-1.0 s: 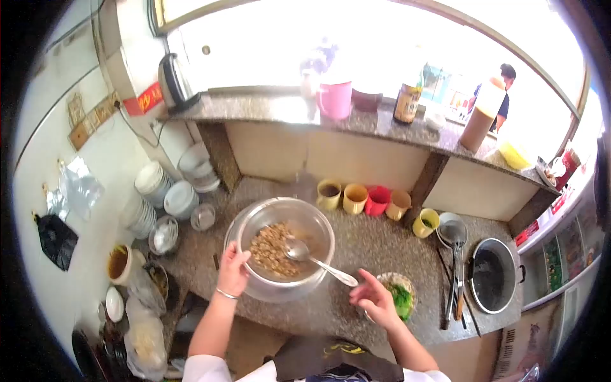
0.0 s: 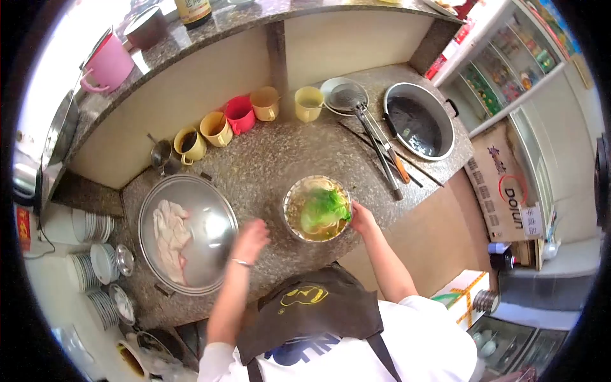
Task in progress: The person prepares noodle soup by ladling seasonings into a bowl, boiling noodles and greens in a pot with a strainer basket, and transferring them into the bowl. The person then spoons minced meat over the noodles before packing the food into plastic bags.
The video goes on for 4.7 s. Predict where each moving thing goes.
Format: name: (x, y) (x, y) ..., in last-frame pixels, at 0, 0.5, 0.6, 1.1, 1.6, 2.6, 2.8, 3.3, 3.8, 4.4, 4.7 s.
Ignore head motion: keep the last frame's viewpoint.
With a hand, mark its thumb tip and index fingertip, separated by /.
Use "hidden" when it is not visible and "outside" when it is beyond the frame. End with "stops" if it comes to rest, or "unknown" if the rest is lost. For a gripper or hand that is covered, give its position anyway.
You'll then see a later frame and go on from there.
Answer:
clear plastic bag of noodle soup: (318, 208) (317, 207) (317, 207) (323, 207) (326, 218) (321, 210) (321, 211) (326, 215) (325, 218) (321, 215) (309, 221)
left hand: (254, 226)/(255, 222) (286, 232)/(287, 234) (282, 225)/(283, 226) (302, 242)/(300, 238) (331, 211)/(326, 189) (298, 225)/(294, 228) (300, 210)/(297, 211) (320, 209)/(312, 187) (315, 207)/(305, 181) (302, 203)/(304, 183) (285, 217)/(277, 199)
right hand: (350, 202)/(344, 203) (351, 193)/(352, 193) (344, 186)/(345, 187) (361, 207)/(362, 203) (338, 202)/(336, 194) (345, 192)/(341, 192) (340, 197)/(340, 194) (333, 200)/(328, 197) (323, 199)/(321, 194) (322, 203)/(322, 201) (323, 201)/(325, 204)

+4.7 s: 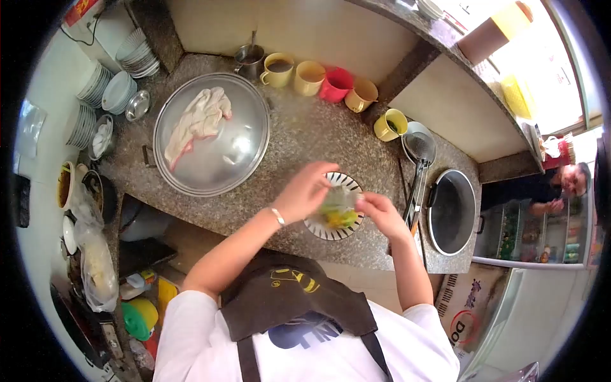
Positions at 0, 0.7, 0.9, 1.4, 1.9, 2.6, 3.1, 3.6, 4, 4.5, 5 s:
clear plastic bag of noodle soup: (337, 207) (303, 214) (290, 216) (249, 223) (299, 300) (348, 283) (374, 273) (426, 319) (453, 336) (480, 347) (486, 326)
black plastic bag: hidden hidden hidden (35, 189) (161, 155) (355, 255) (400, 232) (443, 293) (459, 300) (448, 298) (484, 304)
right hand: (360, 202)/(357, 206) (368, 157)/(377, 137) (419, 173)/(425, 147) (377, 225)/(371, 198) (372, 296)/(367, 283) (386, 269)/(392, 266) (419, 259)/(422, 249) (455, 306)/(457, 304) (454, 339)/(461, 335) (481, 355)/(484, 348) (500, 329)/(503, 319)

